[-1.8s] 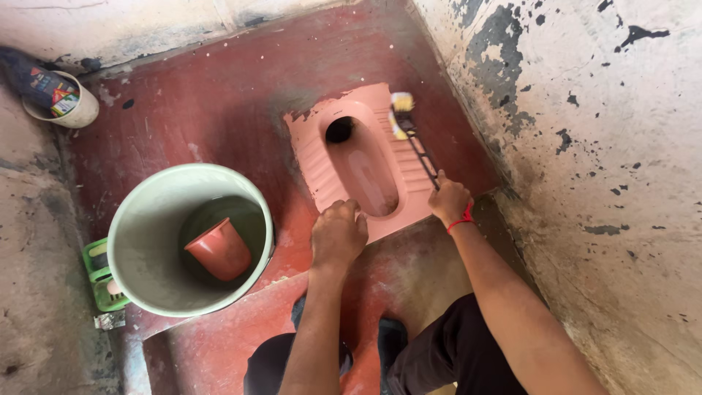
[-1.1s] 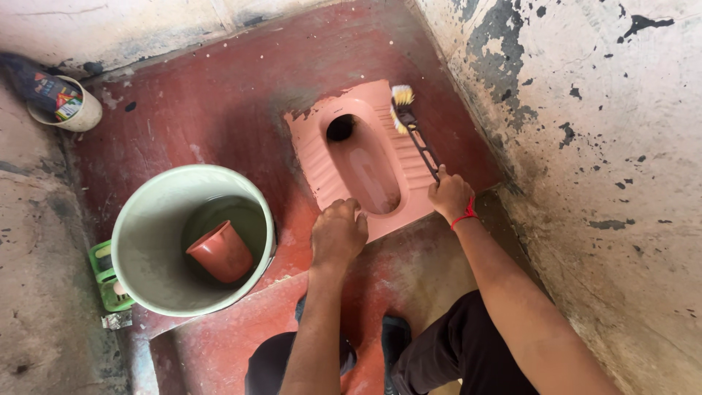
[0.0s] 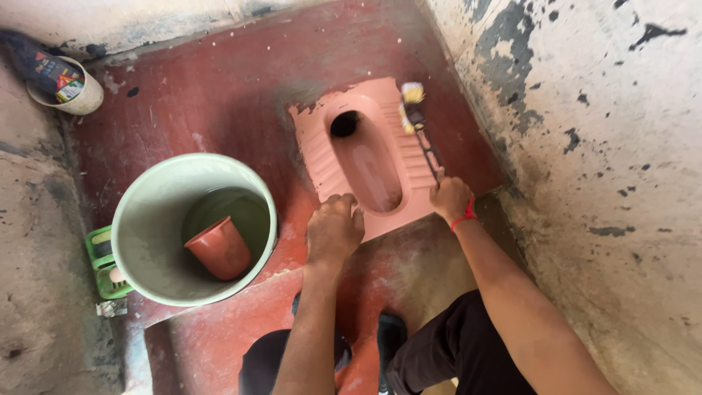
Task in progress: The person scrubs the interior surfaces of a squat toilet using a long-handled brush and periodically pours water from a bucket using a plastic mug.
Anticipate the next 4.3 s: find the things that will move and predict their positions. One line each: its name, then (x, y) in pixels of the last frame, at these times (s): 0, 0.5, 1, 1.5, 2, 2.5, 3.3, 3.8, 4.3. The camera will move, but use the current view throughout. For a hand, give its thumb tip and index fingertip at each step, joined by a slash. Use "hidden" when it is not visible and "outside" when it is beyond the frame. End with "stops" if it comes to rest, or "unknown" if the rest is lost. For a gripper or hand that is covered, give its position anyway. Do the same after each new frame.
long-handled toilet brush: (421, 131) (420, 140) (406, 137) (408, 133) (414, 133) (414, 140) (401, 131) stops
right hand: (436, 185)/(440, 170) (441, 189)/(447, 192) (433, 195)/(437, 192) (431, 189)/(434, 187) (435, 188)/(438, 181) (433, 194)/(434, 184) (427, 190)/(428, 182) (433, 189)/(432, 173) (432, 187)/(432, 171)

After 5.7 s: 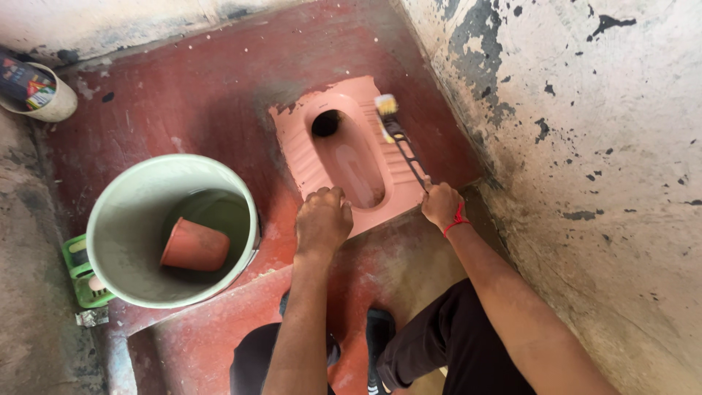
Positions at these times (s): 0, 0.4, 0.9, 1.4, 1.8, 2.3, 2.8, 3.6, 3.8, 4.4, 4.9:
long-handled toilet brush: (400, 139) (393, 141) (397, 137) (408, 140) (391, 144) (403, 151) (408, 147) (400, 147) (388, 143) (388, 123) (385, 130)
right hand: (423, 193)/(425, 177) (426, 195)/(424, 183) (425, 193)/(425, 183) (428, 192)/(431, 178) (427, 200)/(426, 183) (425, 205)/(428, 189) (428, 199)/(431, 184) (427, 200)/(428, 185) (421, 198)/(420, 183) (416, 173)/(415, 168) (421, 184)/(419, 176)

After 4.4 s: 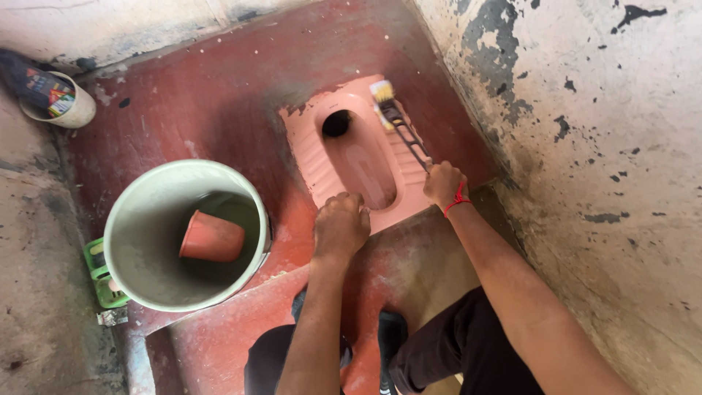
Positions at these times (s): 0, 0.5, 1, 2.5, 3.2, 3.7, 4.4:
long-handled toilet brush: (400, 124) (397, 131) (412, 155) (418, 159) (417, 166) (435, 176) (421, 186)
right hand: (429, 175)/(428, 169) (434, 187)/(432, 178) (447, 211)/(448, 196) (450, 212)/(450, 197) (453, 218)/(454, 211) (463, 225)/(464, 217) (463, 238)/(460, 221)

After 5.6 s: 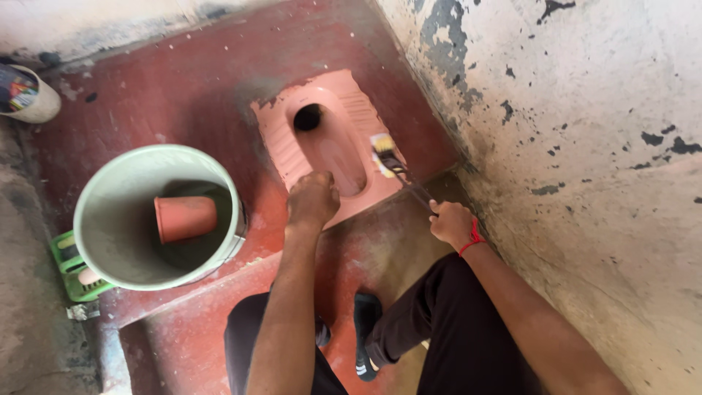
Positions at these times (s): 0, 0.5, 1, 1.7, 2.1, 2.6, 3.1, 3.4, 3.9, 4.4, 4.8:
long-handled toilet brush: (401, 173) (400, 168) (402, 157) (384, 134) (378, 133) (387, 133) (385, 134) (385, 132) (378, 136) stops
left hand: (335, 188)/(330, 182) (339, 189)/(335, 183) (339, 190)/(335, 188) (340, 189)/(333, 185) (340, 188)/(334, 184) (423, 228)/(424, 216) (462, 368)/(485, 305) (441, 304)/(465, 258) (351, 202)/(337, 176) (353, 207)/(340, 184) (350, 204)/(336, 182)
right hand: (432, 217)/(432, 205) (427, 214)/(428, 207) (423, 204)/(424, 189) (409, 185)/(409, 175) (406, 184)/(408, 179) (407, 184)/(409, 170) (409, 183)/(410, 169) (409, 178)/(413, 176) (410, 180)/(414, 178) (408, 181)/(407, 172) (407, 184)/(410, 181)

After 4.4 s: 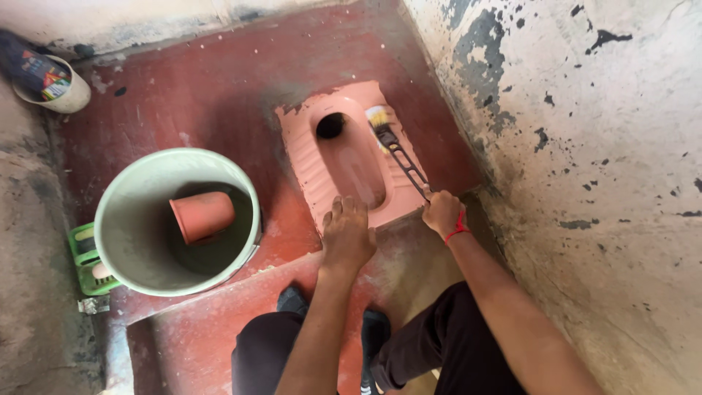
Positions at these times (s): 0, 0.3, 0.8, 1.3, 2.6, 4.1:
long-handled toilet brush: (396, 149) (399, 153) (402, 146) (409, 146) (401, 146) (391, 134)
right hand: (428, 204)/(427, 194) (426, 207)/(429, 203) (426, 202)/(428, 190) (430, 197)/(429, 183) (426, 204)/(425, 198) (421, 192)/(417, 182)

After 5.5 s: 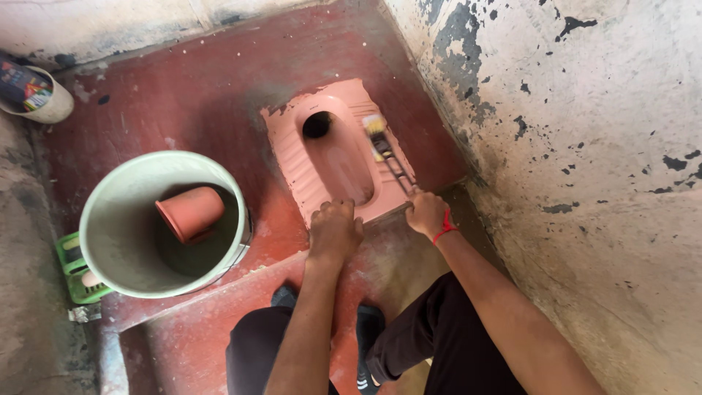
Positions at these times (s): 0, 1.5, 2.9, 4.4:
long-handled toilet brush: (388, 157) (397, 170) (403, 165) (414, 174)
right hand: (412, 206)/(409, 192) (431, 222)/(422, 202) (435, 222)/(422, 201) (424, 221)/(423, 210)

